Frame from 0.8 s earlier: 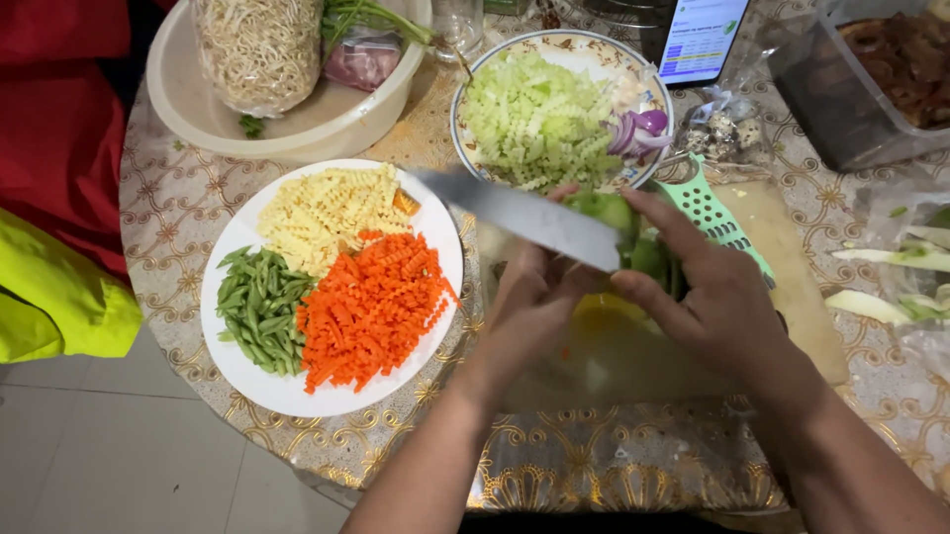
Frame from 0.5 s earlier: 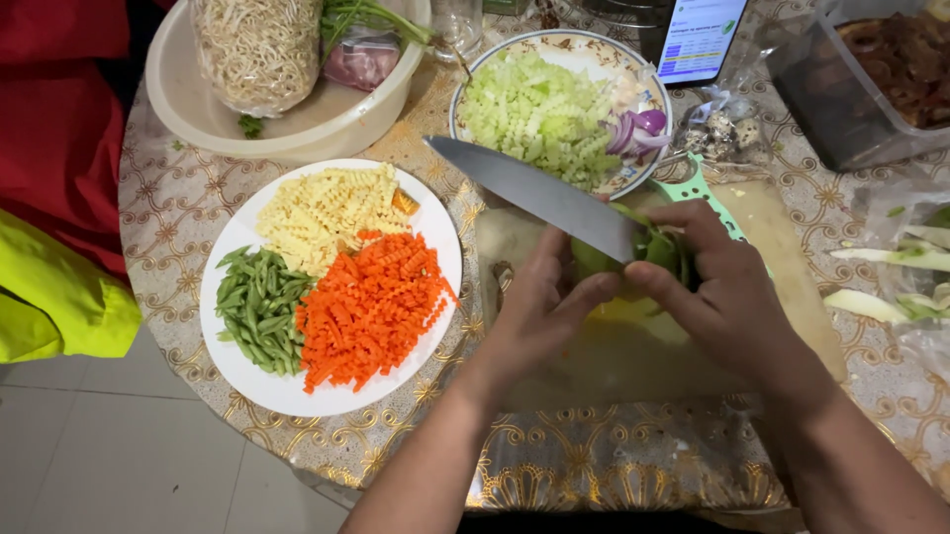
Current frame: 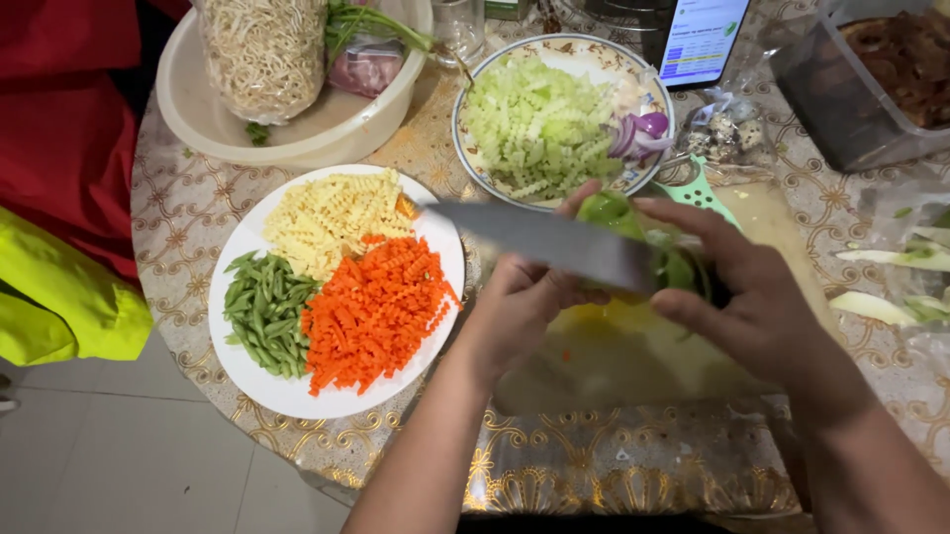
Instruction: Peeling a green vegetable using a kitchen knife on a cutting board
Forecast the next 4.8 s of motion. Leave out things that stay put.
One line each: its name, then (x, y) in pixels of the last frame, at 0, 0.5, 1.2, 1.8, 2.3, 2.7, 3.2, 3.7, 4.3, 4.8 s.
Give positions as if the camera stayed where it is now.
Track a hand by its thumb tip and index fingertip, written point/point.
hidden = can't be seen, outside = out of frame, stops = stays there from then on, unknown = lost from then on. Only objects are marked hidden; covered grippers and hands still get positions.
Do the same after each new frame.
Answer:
large kitchen knife with black handle: (623, 263) (598, 283) (598, 296) (596, 301) (601, 281) (634, 213) (634, 215) (652, 224) (619, 285) (618, 283)
green chayote piece: (609, 230) (597, 238) (604, 254) (615, 270) (616, 308) (577, 253) (584, 259) (594, 262) (588, 246) (597, 250)
green chayote peels: (675, 268) (646, 286) (661, 291) (659, 291) (667, 281) (680, 238) (668, 252) (671, 234) stops
left hand: (588, 265)/(591, 191) (575, 251)/(579, 202) (596, 277)/(600, 212) (593, 312)/(602, 239) (608, 318)/(618, 246) (581, 268)/(582, 204) (588, 275)/(590, 216) (597, 282)/(600, 221) (579, 265)/(593, 208) (588, 277)/(610, 221)
right hand: (654, 299)/(644, 212) (625, 317)/(626, 213) (626, 320)/(613, 214) (628, 326)/(613, 246) (630, 311)/(640, 272) (674, 284)/(673, 169) (677, 241)/(667, 183) (709, 194)/(670, 192) (630, 344)/(619, 207) (617, 305)/(600, 210)

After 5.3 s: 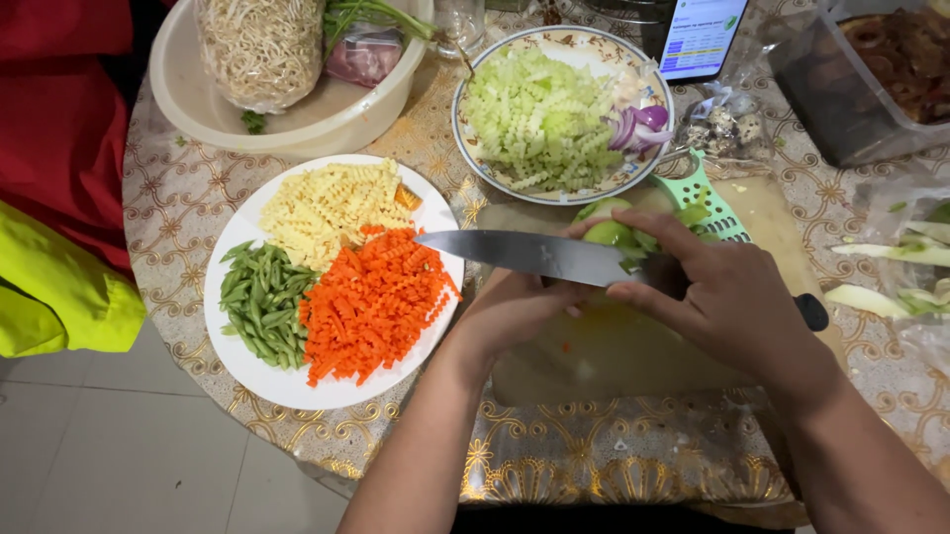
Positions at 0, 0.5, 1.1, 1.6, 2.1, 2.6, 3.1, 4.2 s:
large kitchen knife with black handle: (616, 267) (612, 254) (623, 208) (680, 185) (736, 179) (715, 169) (736, 171) (730, 177)
green chayote piece: (609, 243) (612, 262) (619, 255) (615, 248) (543, 261) (564, 266) (528, 251) (479, 243)
green chayote piece: (601, 212) (601, 212) (601, 212) (601, 212) (601, 212) (601, 212) (601, 212) (606, 238)
left hand: (598, 286)/(606, 223) (627, 280)/(624, 222) (620, 282)/(616, 229) (595, 265)/(608, 203) (550, 274)/(558, 224) (598, 300)/(571, 234) (532, 263)/(551, 215) (595, 241)/(569, 208)
right hand: (618, 293)/(612, 216) (621, 288)/(639, 237) (648, 244)/(652, 229) (738, 171)/(685, 170) (807, 163)/(672, 169) (698, 222)/(657, 208) (710, 197)/(696, 244) (712, 210)/(698, 189)

